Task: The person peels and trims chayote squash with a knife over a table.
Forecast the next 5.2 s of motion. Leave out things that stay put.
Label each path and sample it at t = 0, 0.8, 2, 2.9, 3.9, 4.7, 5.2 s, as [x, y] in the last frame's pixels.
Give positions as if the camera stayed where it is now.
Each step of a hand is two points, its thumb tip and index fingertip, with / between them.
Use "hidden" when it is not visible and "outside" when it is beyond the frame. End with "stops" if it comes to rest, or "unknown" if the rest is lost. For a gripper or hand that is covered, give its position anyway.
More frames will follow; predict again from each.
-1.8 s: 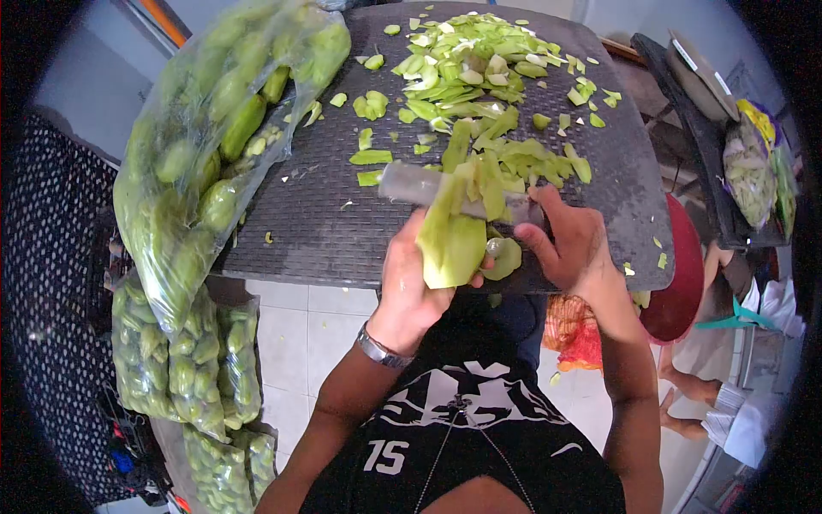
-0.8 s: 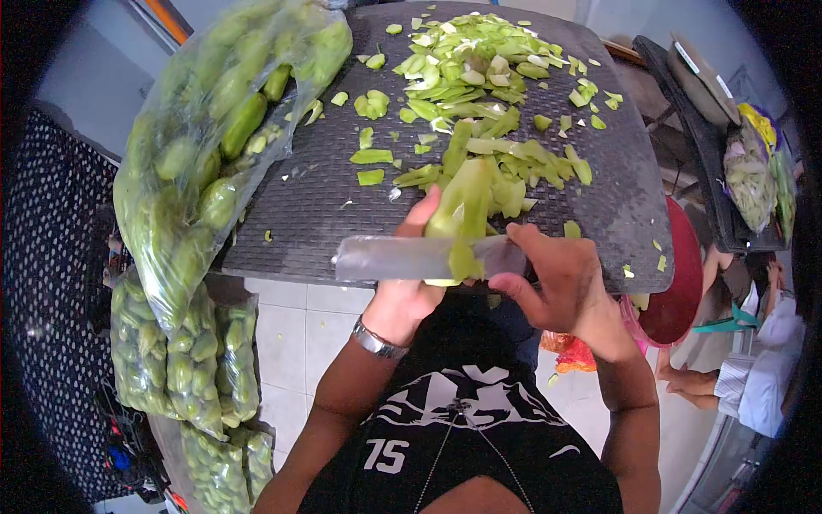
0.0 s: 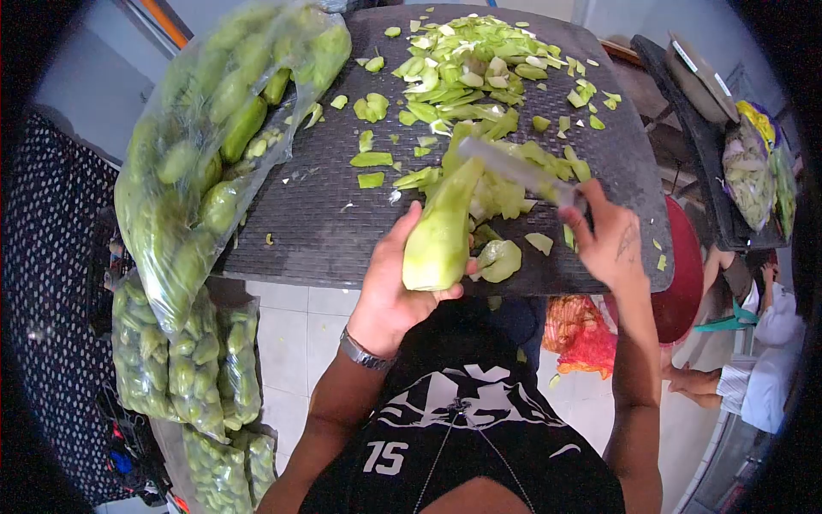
peeled chayote squash: [439, 234] [458, 201] [473, 201] [443, 235] [363, 217] stops
black-handled kitchen knife: [529, 176] [456, 231] [438, 236] [494, 204] [556, 188] stops
left hand: [411, 205]/[458, 214] [473, 290]/[456, 218] [484, 268]/[460, 176] [457, 258]/[455, 210] [342, 203]/[372, 191] [332, 203]/[370, 181] [334, 204]/[372, 186]
right hand: [566, 209]/[582, 200] [512, 261]/[525, 224] [492, 266]/[516, 231] [544, 227]/[558, 215] [502, 261]/[541, 223] [483, 298]/[496, 288] [459, 320]/[464, 311]

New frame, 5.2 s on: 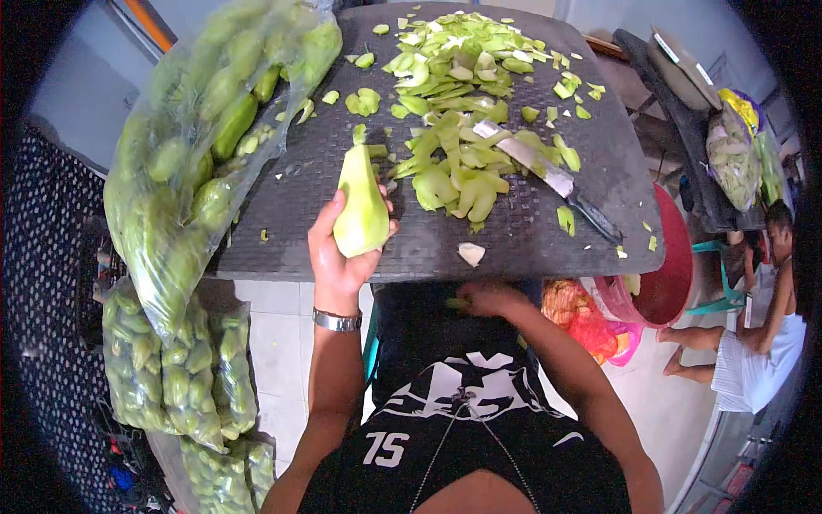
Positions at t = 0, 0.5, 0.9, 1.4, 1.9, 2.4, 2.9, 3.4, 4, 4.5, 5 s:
peeled chayote squash: [361, 206] [360, 205] [357, 206] [356, 208] [347, 198] [380, 195] [428, 160] [403, 183] [456, 226] [419, 255] [321, 218]
black-handled kitchen knife: [546, 173] [546, 173] [546, 173] [546, 173] [546, 173] [546, 173] [543, 165] [553, 159] [553, 165] [495, 150] [346, 112]
left hand: [335, 192]/[371, 175] [337, 196]/[372, 179] [332, 193]/[370, 177] [322, 193]/[367, 178] [320, 200]/[352, 174] [359, 175]/[386, 173] [412, 142]/[430, 138] [390, 150]/[408, 149] [469, 219]/[494, 190] [445, 271]/[443, 228] [331, 227]/[347, 192]
right hand: [457, 310]/[461, 301] [485, 316]/[482, 309] [573, 246]/[586, 225] [507, 340]/[516, 327] [515, 342]/[509, 324] [567, 346]/[569, 331] [571, 202]/[579, 169] [591, 189]/[596, 185] [558, 175]/[542, 180] [538, 85]/[516, 88] [479, 259]/[535, 188]

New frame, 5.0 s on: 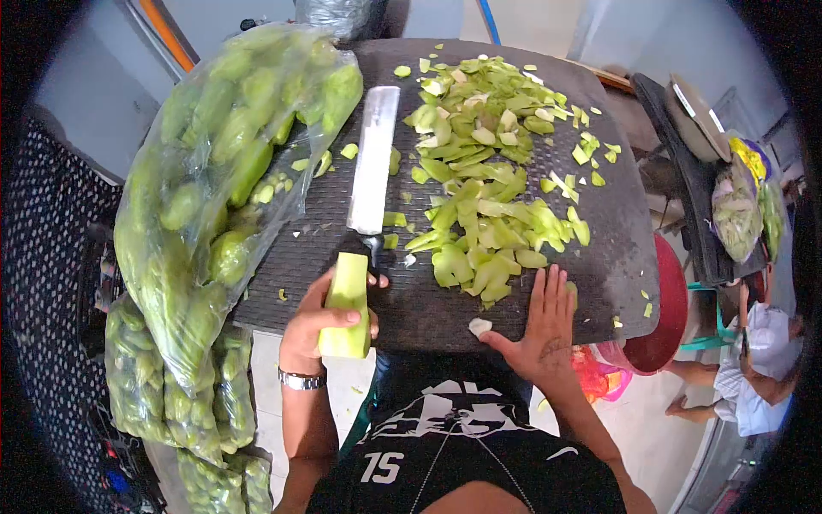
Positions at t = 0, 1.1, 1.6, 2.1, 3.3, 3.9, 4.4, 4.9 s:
peeled chayote squash: [347, 306] [338, 318] [341, 317] [340, 316] [338, 323] [344, 327] [419, 326] [436, 252]
black-handled kitchen knife: [370, 186] [333, 211] [329, 204] [327, 208] [326, 211] [331, 211] [437, 195] [542, 168]
pile of green chayote peels: [485, 173] [459, 110] [464, 111] [455, 103] [440, 104] [442, 92] [465, 105] [465, 105]
left hand: [358, 320]/[370, 277] [341, 344]/[360, 299] [343, 347]/[362, 300] [345, 344]/[361, 296] [341, 358]/[362, 312] [349, 364]/[368, 314] [430, 363]/[449, 302] [423, 211]/[442, 212]
right hand: [486, 334]/[546, 271] [487, 187]/[502, 156] [533, 229]/[584, 199] [445, 116]/[499, 108] [396, 270]/[362, 259] [402, 111]/[399, 101] [420, 235]/[405, 244] [546, 210]/[537, 202]

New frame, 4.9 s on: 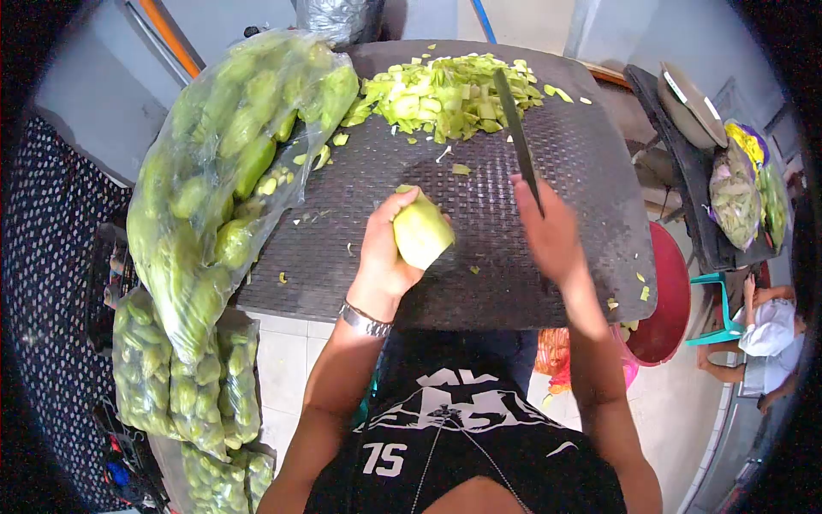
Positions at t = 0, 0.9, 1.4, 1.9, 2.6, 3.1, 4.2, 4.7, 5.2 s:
peeled chayote squash: [421, 229] [461, 210] [457, 214] [456, 217] [452, 224] [458, 226] [459, 244] [455, 249] [459, 255]
black-handled kitchen knife: [520, 148] [450, 222] [476, 216] [471, 219] [437, 237] [423, 249] [424, 265] [417, 269] [433, 269]
left hand: [408, 190]/[427, 192] [445, 169]/[459, 165] [443, 170]/[460, 175] [439, 172]/[458, 178] [431, 179]/[445, 175] [429, 169]/[455, 167] [424, 175]/[457, 180] [414, 176]/[449, 197] [393, 191]/[438, 201]
right hand: [523, 184]/[518, 180] [477, 273]/[501, 208] [499, 260]/[494, 209] [493, 261]/[491, 209] [463, 279]/[482, 209] [465, 291]/[488, 210] [472, 309]/[487, 225] [472, 312]/[477, 232] [482, 311]/[485, 235]

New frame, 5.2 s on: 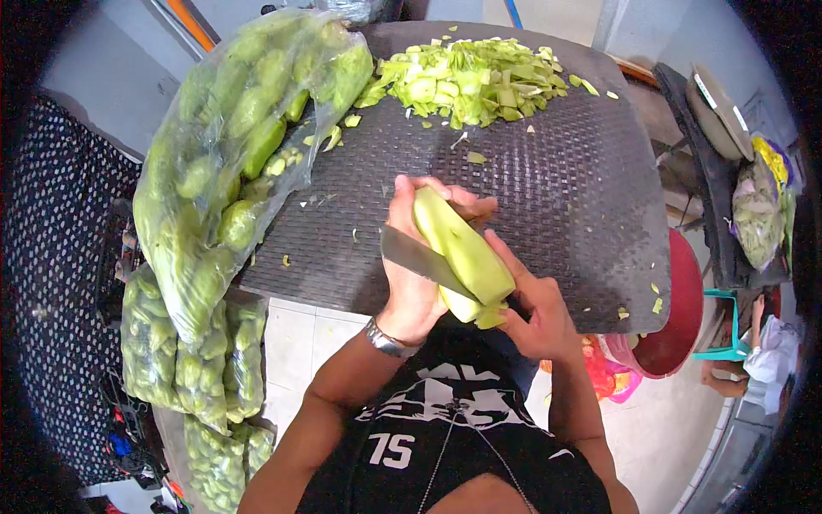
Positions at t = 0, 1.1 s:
peeled chayote squash: [461, 254] [449, 217]
black-handled kitchen knife: [434, 266] [414, 222]
left hand: [395, 182]/[442, 195] [481, 230]/[470, 222]
right hand: [483, 315]/[493, 234] [468, 283]/[495, 222]

